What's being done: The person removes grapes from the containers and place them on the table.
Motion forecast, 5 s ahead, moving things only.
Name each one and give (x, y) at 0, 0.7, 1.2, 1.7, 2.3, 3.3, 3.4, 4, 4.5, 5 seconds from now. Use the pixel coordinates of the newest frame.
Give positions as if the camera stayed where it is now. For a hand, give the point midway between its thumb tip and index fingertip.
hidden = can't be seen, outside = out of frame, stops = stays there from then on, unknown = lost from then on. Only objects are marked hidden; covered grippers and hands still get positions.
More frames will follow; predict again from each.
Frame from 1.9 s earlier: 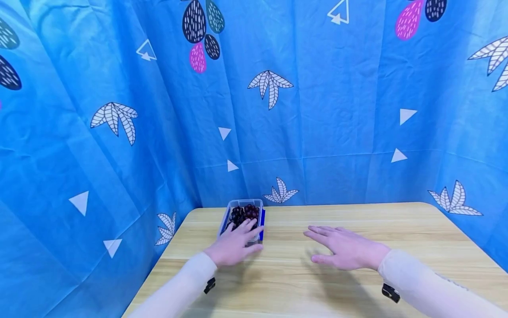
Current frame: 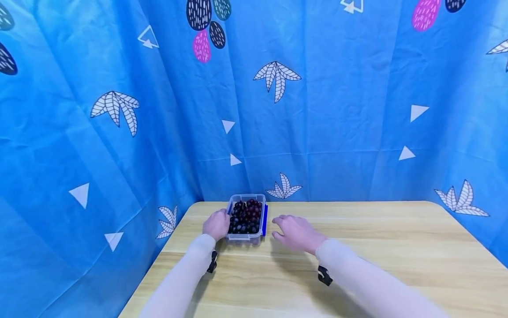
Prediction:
clear plastic container with blue trim: (246, 218) (246, 219) (246, 219) (247, 220) (252, 224) (266, 235) (267, 236) (274, 240) (277, 243) (280, 246)
bunch of black grapes: (243, 226) (243, 226) (243, 227) (244, 227) (248, 232) (264, 244) (266, 245) (271, 250) (275, 253) (278, 256)
bunch of red grapes: (253, 210) (254, 210) (254, 210) (255, 211) (260, 215) (275, 225) (277, 226) (284, 230) (287, 233) (290, 235)
left hand: (224, 217) (224, 215) (224, 216) (225, 217) (229, 223) (239, 231) (240, 234) (247, 243) (249, 246) (253, 246)
right hand: (270, 228) (256, 211) (256, 213) (256, 214) (260, 219) (275, 230) (277, 231) (284, 236) (287, 238) (291, 240)

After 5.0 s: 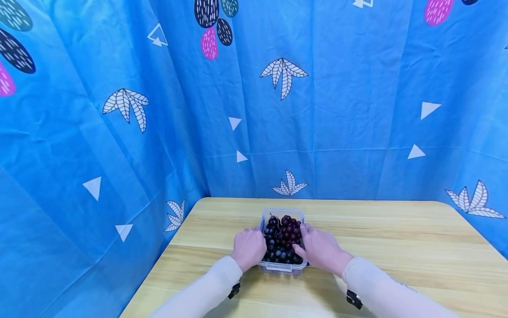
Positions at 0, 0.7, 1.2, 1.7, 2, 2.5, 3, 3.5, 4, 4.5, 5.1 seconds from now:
left hand: (256, 241) (261, 223) stops
right hand: (294, 237) (294, 237) (294, 235) (290, 239) (283, 240) (269, 250) (267, 255) (266, 257) (268, 255) (269, 252) (274, 238)

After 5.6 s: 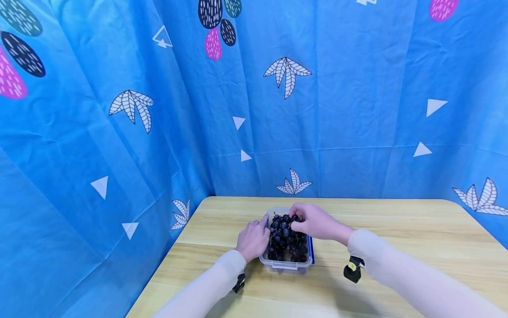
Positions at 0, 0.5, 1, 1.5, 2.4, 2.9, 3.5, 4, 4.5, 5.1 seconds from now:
bunch of black grapes: (287, 235) (297, 226) (314, 222) (321, 223) (333, 226) (330, 230) (326, 232) (324, 236) (325, 241) (323, 242)
right hand: (289, 224) (299, 213) (313, 208) (322, 210) (335, 213) (332, 219) (325, 226) (326, 229) stops

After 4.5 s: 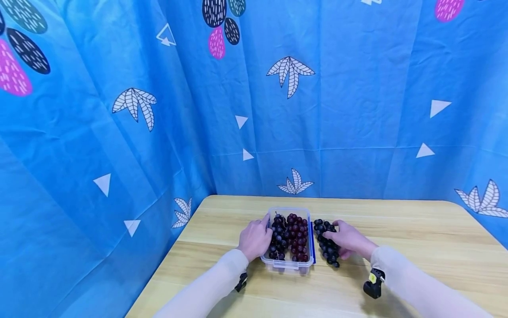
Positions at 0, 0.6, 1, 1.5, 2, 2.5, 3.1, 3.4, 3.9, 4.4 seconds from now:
right hand: (326, 230) (328, 232) (329, 233) (328, 227) (317, 221) (299, 219) (285, 220) stops

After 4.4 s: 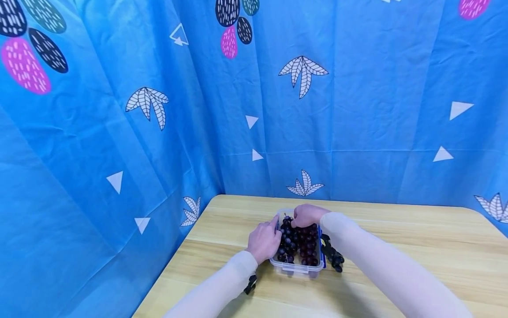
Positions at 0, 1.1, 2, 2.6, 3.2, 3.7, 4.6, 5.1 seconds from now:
bunch of red grapes: (308, 243) (309, 242) (310, 242) (309, 241) (308, 240) (309, 233) (327, 224) (349, 223)
right hand: (291, 224) (296, 222) (290, 222) (291, 225) (292, 223) (295, 211) (314, 200) (335, 197)

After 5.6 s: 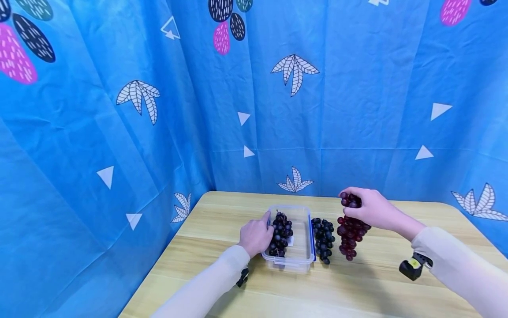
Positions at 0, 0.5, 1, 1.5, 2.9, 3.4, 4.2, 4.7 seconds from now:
bunch of red grapes: (352, 225) (363, 238) (367, 247) (359, 243) (354, 241) stops
right hand: (339, 203) (348, 214) (351, 221) (348, 219) (338, 215) (335, 214) (331, 215) (332, 211)

